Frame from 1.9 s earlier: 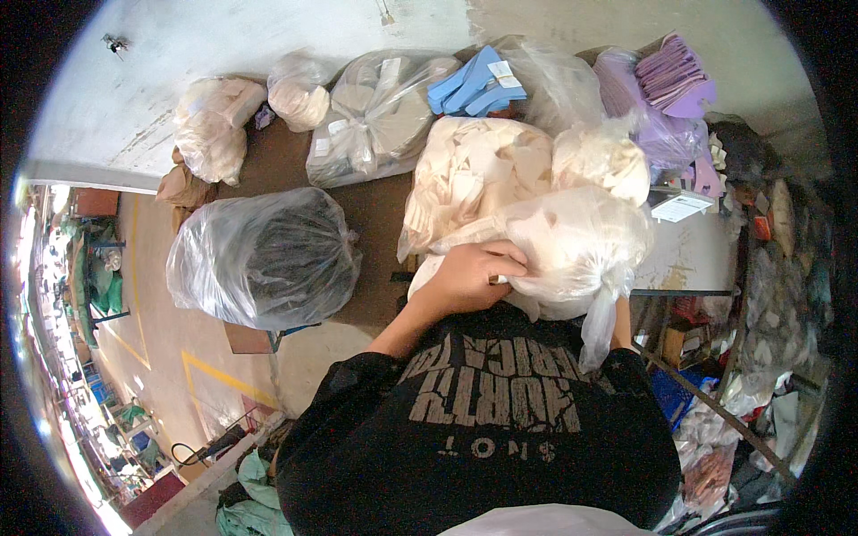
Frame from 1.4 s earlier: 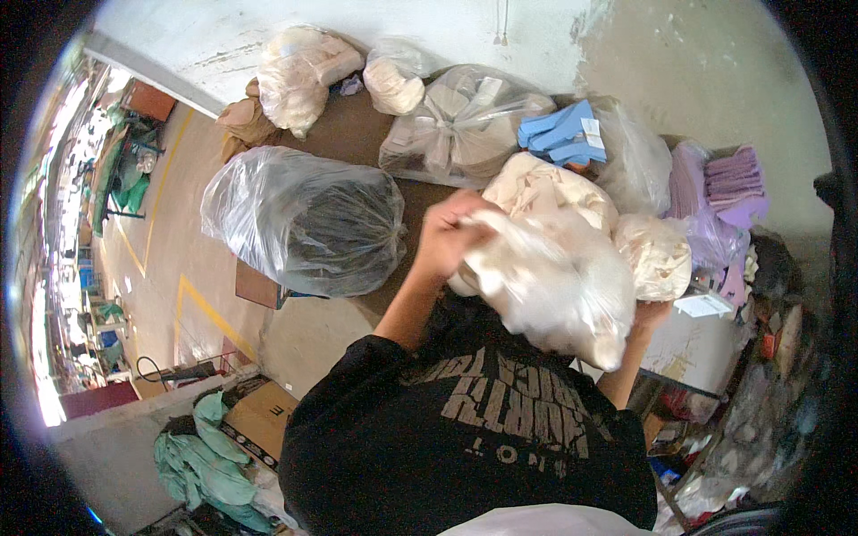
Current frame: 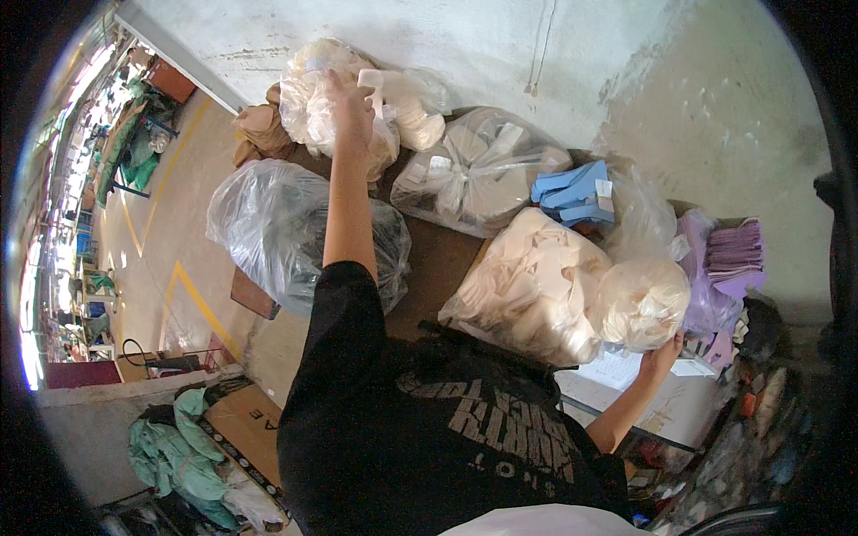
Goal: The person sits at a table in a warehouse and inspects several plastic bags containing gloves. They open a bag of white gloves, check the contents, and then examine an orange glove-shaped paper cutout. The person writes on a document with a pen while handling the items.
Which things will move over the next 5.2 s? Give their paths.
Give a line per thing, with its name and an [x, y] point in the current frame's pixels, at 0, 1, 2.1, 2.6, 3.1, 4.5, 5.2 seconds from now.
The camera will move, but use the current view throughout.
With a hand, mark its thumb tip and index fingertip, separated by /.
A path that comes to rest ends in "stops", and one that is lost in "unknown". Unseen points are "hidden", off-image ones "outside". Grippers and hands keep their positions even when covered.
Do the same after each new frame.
translucent bag of white pieces with loose handles: [351, 123] [352, 144] stops
small round bag of cream pieces: [641, 303] [456, 159] [369, 81] stops
large bag of cream fabric pieces: [530, 284] [530, 284] [521, 283] [478, 121] [461, 125] stops
blue ballpoint pen: hidden hidden hidden [517, 320] [517, 320] [573, 367] hidden
left hand: [365, 87]/[356, 78] [397, 182]/[436, 163] [451, 269]/[468, 273] [438, 156]/[429, 119] [477, 218]/[479, 181] [516, 340]/[529, 319] [515, 360]/[526, 334]
right hand: [669, 323]/[669, 315] [624, 312]/[615, 312] [601, 308]/[599, 297] [521, 251]/[538, 214] [533, 339]/[543, 321] [578, 334]/[576, 333] [584, 351]/[582, 347]

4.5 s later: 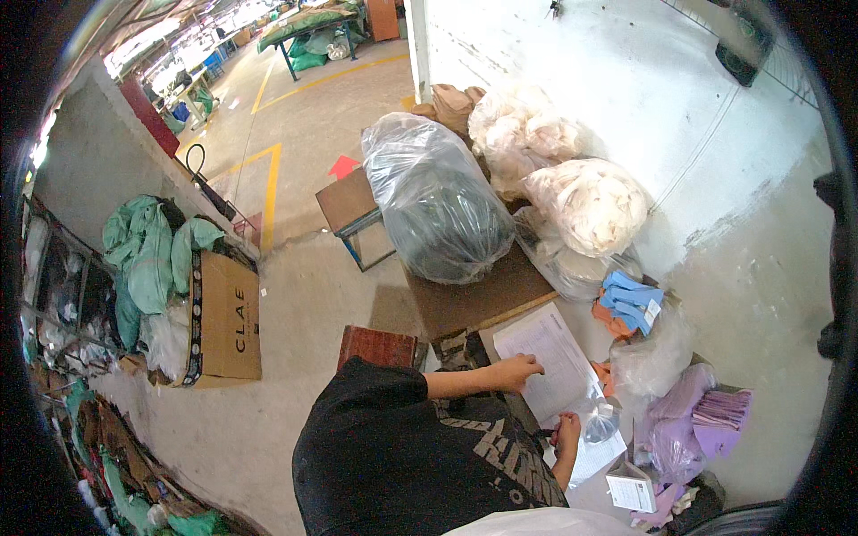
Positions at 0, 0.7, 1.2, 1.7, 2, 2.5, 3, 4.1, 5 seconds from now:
blue ballpoint pen: [547, 433] hidden hidden hidden hidden hidden hidden [509, 458] hidden
left hand: [520, 383]/[541, 373] [504, 400]/[528, 385] [508, 403]/[527, 385] [507, 401]/[527, 384] [508, 400]/[527, 384] [509, 400]/[527, 385] [537, 393]/[554, 374] [434, 409]/[435, 404] [414, 433]/[399, 430]
right hand: [562, 418]/[561, 416] [557, 434]/[556, 432] [555, 432]/[555, 432] [553, 432]/[554, 432] [553, 432]/[553, 432] [553, 432]/[554, 432] [553, 435]/[553, 435] [484, 470]/[489, 455] [447, 481]/[443, 480]

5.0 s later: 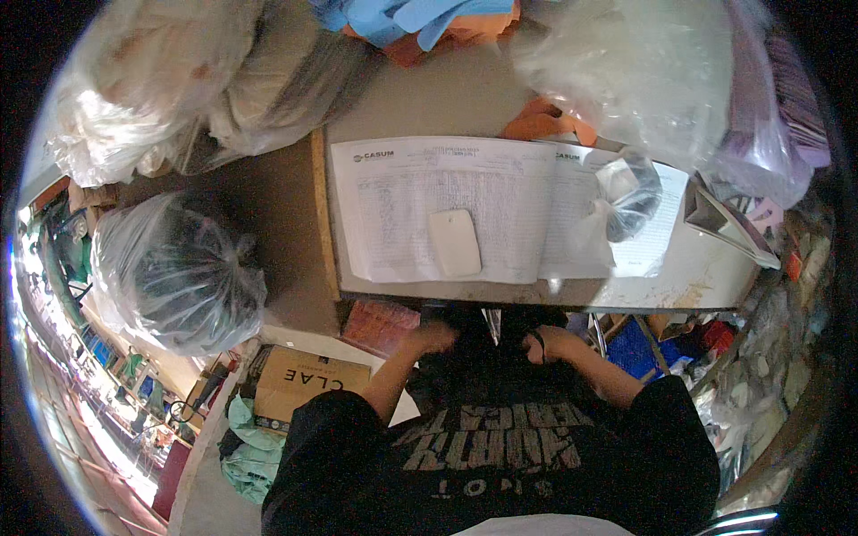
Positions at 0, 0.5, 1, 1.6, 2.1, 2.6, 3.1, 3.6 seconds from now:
blue ballpoint pen: hidden hidden hidden hidden hidden [542, 321] [528, 247] [537, 244]
white smartphone: [454, 243] [454, 243] [454, 243] [454, 243] [454, 243] [454, 243] [459, 228] [470, 105]
left hand: [456, 341]/[446, 344] [455, 279]/[437, 277] [456, 276]/[436, 270] [458, 248]/[430, 238] [455, 223]/[421, 211] [457, 261]/[446, 242] [475, 240]/[446, 216] [472, 142]/[462, 78]
right hand: [526, 350]/[524, 344] [465, 255]/[467, 248] [464, 250]/[467, 245] [462, 232]/[466, 226] [477, 223]/[478, 212] [543, 343]/[534, 326] [519, 264]/[509, 244] [518, 266]/[513, 243]

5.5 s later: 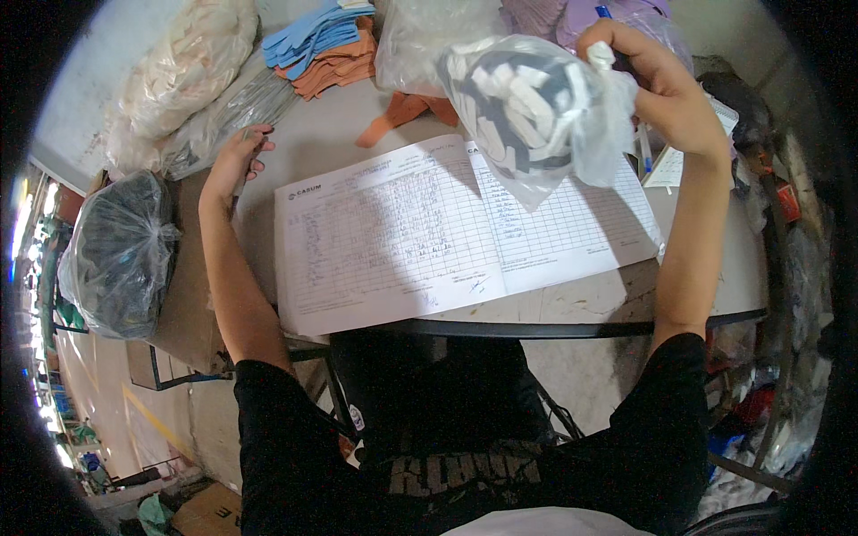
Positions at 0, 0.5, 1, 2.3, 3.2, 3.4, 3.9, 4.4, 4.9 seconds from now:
blue ballpoint pen: [630, 94] hidden hidden [513, 97] [526, 179] [592, 192] [581, 212] stops
white smartphone: hidden hidden hidden [328, 155] [400, 153] [345, 119] [390, 138] [446, 164] [413, 162]
short notched orange cutout: [426, 107] [426, 107] [426, 107] [473, 92] [479, 168] [521, 150] [532, 237] stops
long two-pronged orange cutout: [393, 117] [393, 117] [393, 117] [431, 93] [437, 145] [384, 112] [379, 115] [500, 118] [588, 117]
left hand: [258, 134]/[270, 129] [259, 134]/[269, 128] [264, 134]/[272, 129] [344, 159]/[353, 149] [423, 157]/[420, 136] [369, 109]/[369, 100] [368, 110]/[364, 100] [474, 170]/[491, 134] [441, 168]/[453, 162]

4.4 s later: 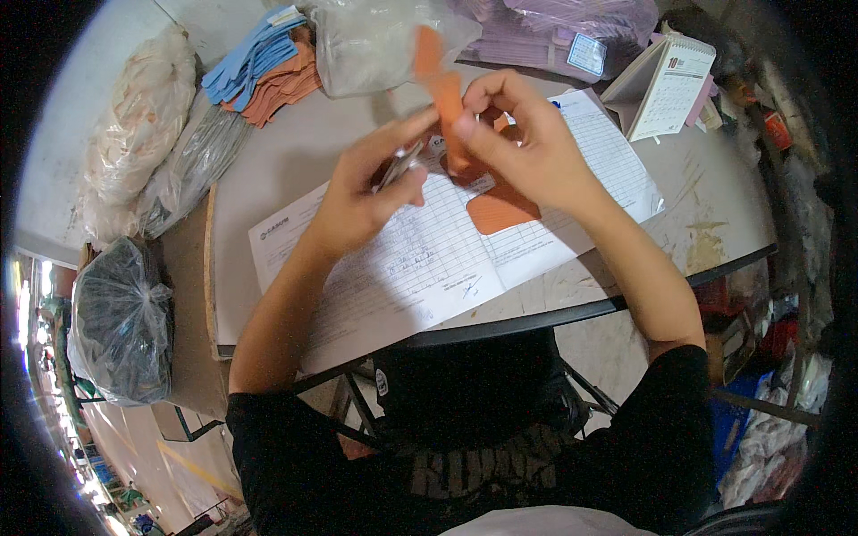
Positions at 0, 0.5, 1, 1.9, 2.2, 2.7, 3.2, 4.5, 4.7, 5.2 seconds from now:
white smartphone: [399, 165] [368, 169] [368, 206] hidden hidden hidden hidden [308, 205] stops
long two-pronged orange cutout: [445, 100] [547, 75] [496, 187] [478, 149] [475, 140] [483, 157] [487, 161] [456, 155] [448, 164] [427, 144]
left hand: [430, 164]/[441, 120] [398, 168]/[410, 158] [389, 159]/[401, 156] [429, 163]/[434, 149] [416, 149]/[418, 143] [423, 170]/[427, 149] [423, 171]/[424, 162] [434, 156]/[433, 118] [427, 150]/[427, 128] [367, 109]/[381, 106]
right hand: [449, 138]/[458, 102] [549, 41]/[546, 22] [522, 167]/[528, 171] [490, 113]/[494, 118] [493, 107]/[499, 113] [505, 141]/[509, 144] [510, 146]/[522, 153] [472, 133]/[479, 114] [456, 151]/[463, 129] [471, 125]/[476, 130]

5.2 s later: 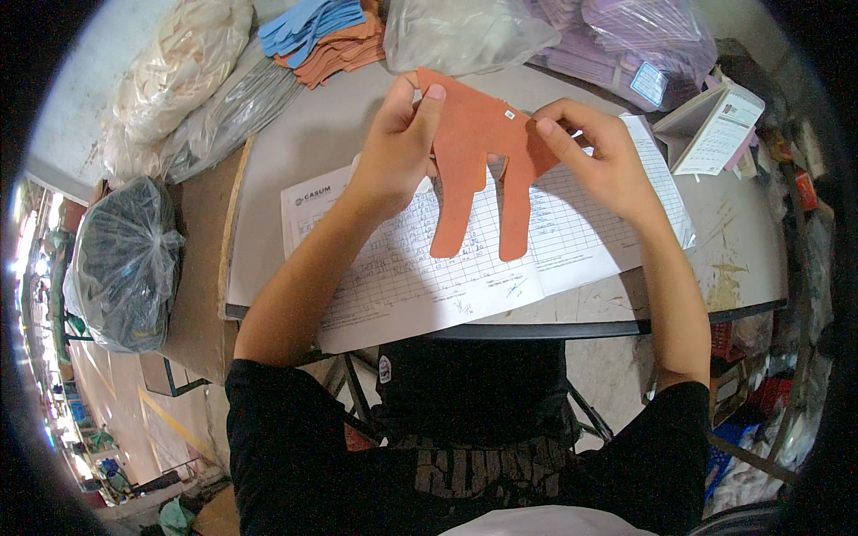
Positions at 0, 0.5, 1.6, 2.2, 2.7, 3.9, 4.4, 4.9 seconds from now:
long two-pronged orange cutout: [485, 137] [486, 141] [501, 164] [494, 155] [493, 162] [497, 163] [484, 148] [482, 143]
left hand: [437, 89]/[449, 89] [467, 108]/[454, 89] [485, 130]/[471, 121] [473, 122]/[484, 96] [483, 139]/[488, 99] [487, 139]/[490, 103] [480, 139]/[468, 89] [473, 133]/[457, 89]
right hand: [539, 127]/[540, 133] [534, 132]/[534, 140] [516, 146]/[528, 155] [522, 145]/[531, 121] [522, 154]/[531, 143] [530, 138]/[532, 131] [520, 151]/[524, 161] [525, 147]/[527, 130]

